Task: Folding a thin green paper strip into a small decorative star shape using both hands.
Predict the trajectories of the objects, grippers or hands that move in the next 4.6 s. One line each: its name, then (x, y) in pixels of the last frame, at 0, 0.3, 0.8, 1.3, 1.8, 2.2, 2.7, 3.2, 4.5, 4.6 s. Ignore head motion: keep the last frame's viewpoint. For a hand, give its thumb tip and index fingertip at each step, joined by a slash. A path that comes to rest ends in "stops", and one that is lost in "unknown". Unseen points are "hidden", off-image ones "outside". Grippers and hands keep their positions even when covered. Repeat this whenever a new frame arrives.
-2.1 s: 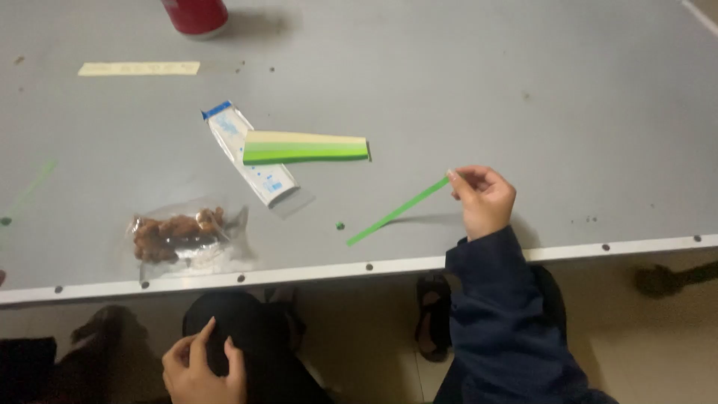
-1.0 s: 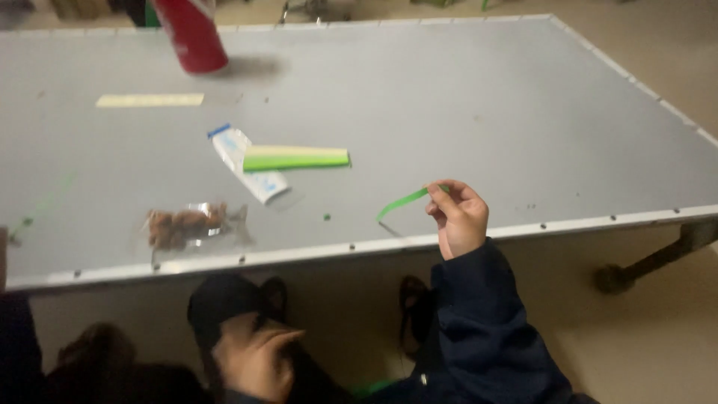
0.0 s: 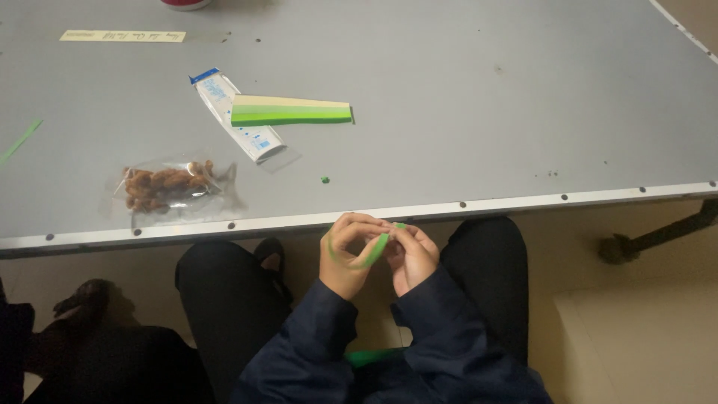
thin green paper strip: (370, 256) (339, 226) (310, 230) (318, 239) (332, 239) (337, 233) (391, 232) (402, 226) (383, 242) (385, 243)
left hand: (390, 236)/(387, 230) (362, 222)/(362, 226) (350, 223)/(349, 222) (349, 227)/(349, 223) (363, 237)/(365, 236) (363, 235)/(362, 234) (381, 245)/(375, 235) (376, 252)/(375, 242) (371, 241)/(366, 233) (369, 244)/(367, 236)
right hand: (386, 227)/(394, 227) (384, 232)/(390, 216) (363, 256)/(371, 230) (363, 255)/(371, 239) (389, 236)/(386, 228) (392, 232)/(384, 243) (382, 242)/(382, 256) (375, 245)/(378, 254) (370, 251)/(377, 253) (370, 250)/(377, 254)

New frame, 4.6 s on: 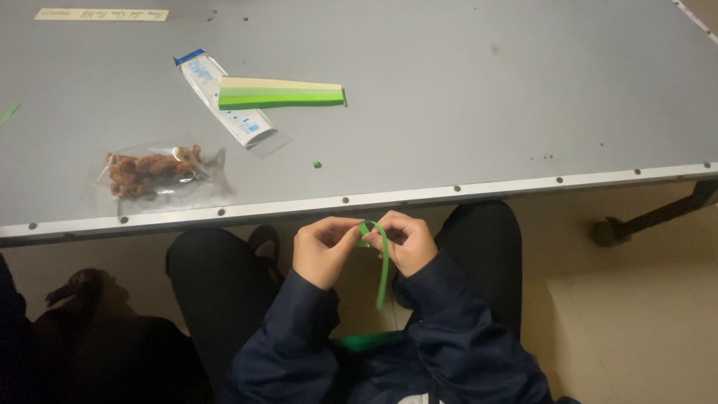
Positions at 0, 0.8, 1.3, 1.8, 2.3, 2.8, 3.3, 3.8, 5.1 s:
thin green paper strip: (378, 228) (396, 228) (383, 231) (392, 231) (395, 222) (400, 221) (399, 224) (408, 216) (395, 230)
left hand: (362, 229)/(360, 221) (368, 231)/(368, 231) (366, 221)/(365, 219) (364, 223)/(355, 202) (371, 240)/(374, 215) (376, 240)/(371, 215) (379, 236)/(370, 218) (380, 240)/(370, 215) (374, 242)/(369, 238)
right hand: (363, 235)/(371, 238) (366, 235)/(368, 224) (366, 229)/(371, 220) (372, 227)/(376, 218) (373, 227)/(377, 217) (373, 225)/(376, 217) (377, 225)/(380, 216) (373, 232)/(377, 211) (375, 234)/(383, 214)

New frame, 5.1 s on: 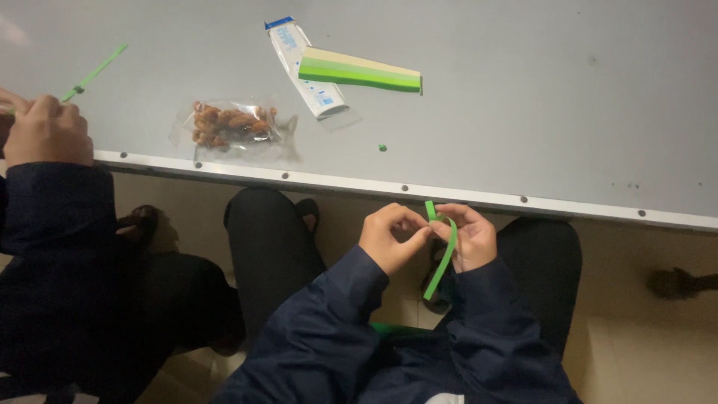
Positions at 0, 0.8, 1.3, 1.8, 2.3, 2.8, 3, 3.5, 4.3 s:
thin green paper strip: (451, 224) (462, 218) (458, 223) (450, 227) (451, 228) (449, 229) (449, 229) (443, 239) (485, 144)
left hand: (429, 231)/(425, 226) (430, 231)/(425, 227) (428, 231)/(425, 226) (426, 227)/(423, 224) (427, 227)/(424, 225) (427, 227)/(425, 225) (427, 227)/(426, 224) (423, 226)/(423, 224) (371, 200)/(372, 192)
right hand: (428, 224)/(440, 206) (431, 224)/(439, 208) (430, 228)/(440, 209) (426, 226)/(438, 208) (427, 226)/(440, 207) (428, 226)/(441, 207) (429, 225)/(442, 207) (426, 224)/(433, 217) (494, 152)/(496, 129)

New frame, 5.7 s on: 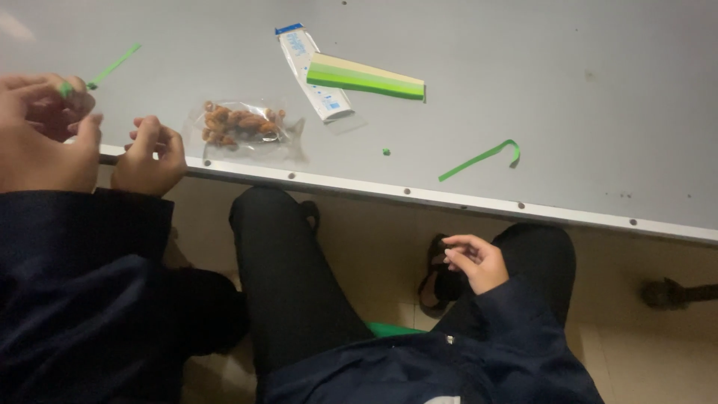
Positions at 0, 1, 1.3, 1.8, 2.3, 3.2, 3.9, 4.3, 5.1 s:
small folded green paper star: (65, 90) (271, 136) (423, 206) (431, 220) (435, 232) (430, 237) (432, 229) stops
left hand: (91, 111)/(71, 95) (255, 138)/(257, 137) (425, 214)/(420, 197) (428, 226)/(430, 211) (433, 235)/(437, 226) (426, 241)/(425, 238) (431, 237)/(429, 226) (429, 235)/(428, 224) (428, 231)/(428, 226)
right hand: (447, 254)/(445, 244) (443, 243)/(440, 235) (442, 222)/(440, 213) (436, 226)/(436, 222) (436, 232)/(437, 232) stops

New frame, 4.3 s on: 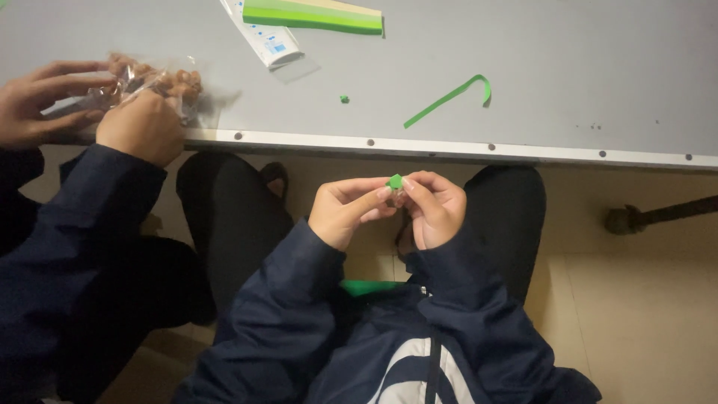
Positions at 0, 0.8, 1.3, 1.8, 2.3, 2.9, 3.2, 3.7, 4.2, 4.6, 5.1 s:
small folded green paper star: (395, 182) (391, 183) (392, 183) (393, 184) (392, 180) (393, 185) (398, 195) (406, 211) stops
left hand: (391, 190)/(391, 178) (391, 186)/(391, 180) (394, 188)/(391, 180) (393, 192)/(393, 181) (391, 185)/(390, 178) (391, 190)/(392, 184) (396, 197)/(395, 189) (402, 214)/(401, 207) (396, 212)/(397, 208) (392, 213)/(399, 214) (395, 213)/(397, 209)
right hand: (403, 181)/(402, 178) (399, 182)/(398, 182) (399, 181)/(398, 183) (403, 182)/(400, 184) (399, 182)/(397, 183) (388, 197)/(394, 174) (395, 203)/(398, 188) (400, 222)/(397, 206) stops

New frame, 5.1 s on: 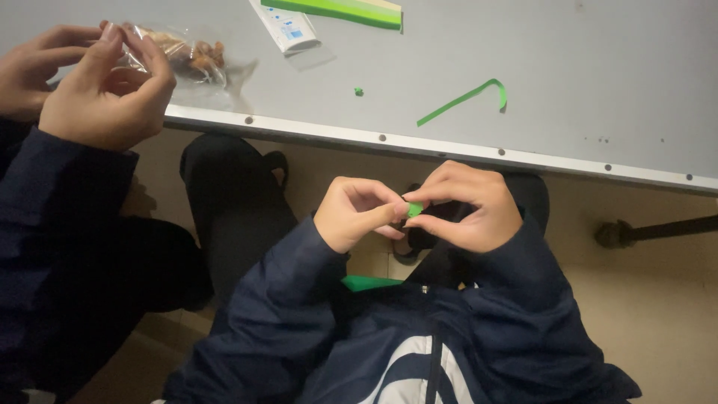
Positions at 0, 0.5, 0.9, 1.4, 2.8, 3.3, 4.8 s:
small folded green paper star: (414, 210) (418, 208) (414, 209) (412, 207) (409, 204) (404, 202) (402, 198)
left hand: (408, 211)/(409, 207) (412, 213)/(414, 206) (406, 212)/(411, 209) (407, 209)/(409, 205) (407, 207)/(410, 202) (400, 198)/(400, 197) (403, 195)/(404, 187)
right hand: (409, 220)/(410, 202) (410, 218)/(416, 198) (407, 218)/(412, 199) (405, 213)/(408, 199) (410, 208)/(413, 198) (412, 202)/(411, 195) (410, 197)/(404, 198)

